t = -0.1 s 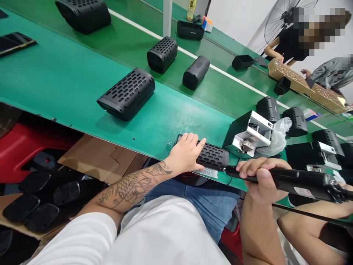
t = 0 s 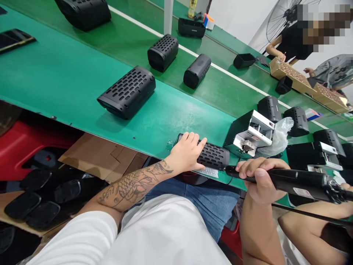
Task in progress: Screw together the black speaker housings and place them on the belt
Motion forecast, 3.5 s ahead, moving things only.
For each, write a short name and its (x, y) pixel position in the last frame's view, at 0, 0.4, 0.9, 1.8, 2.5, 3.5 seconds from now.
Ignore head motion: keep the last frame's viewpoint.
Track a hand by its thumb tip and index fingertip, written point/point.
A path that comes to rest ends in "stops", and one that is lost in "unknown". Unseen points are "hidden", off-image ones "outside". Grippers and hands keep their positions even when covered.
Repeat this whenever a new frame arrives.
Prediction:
black electric screwdriver: (290, 181) (284, 184) (312, 151) (267, 180) (259, 182) (300, 175)
left hand: (203, 167)/(203, 139) (204, 168)/(203, 139) (206, 170)/(203, 141) (186, 169)/(185, 137) (188, 170)/(186, 137) (188, 170)/(185, 140)
right hand: (254, 168)/(261, 171) (247, 172)/(255, 177) (292, 139)/(295, 142) (241, 174)/(244, 172) (218, 176)/(228, 177) (295, 161)/(304, 163)

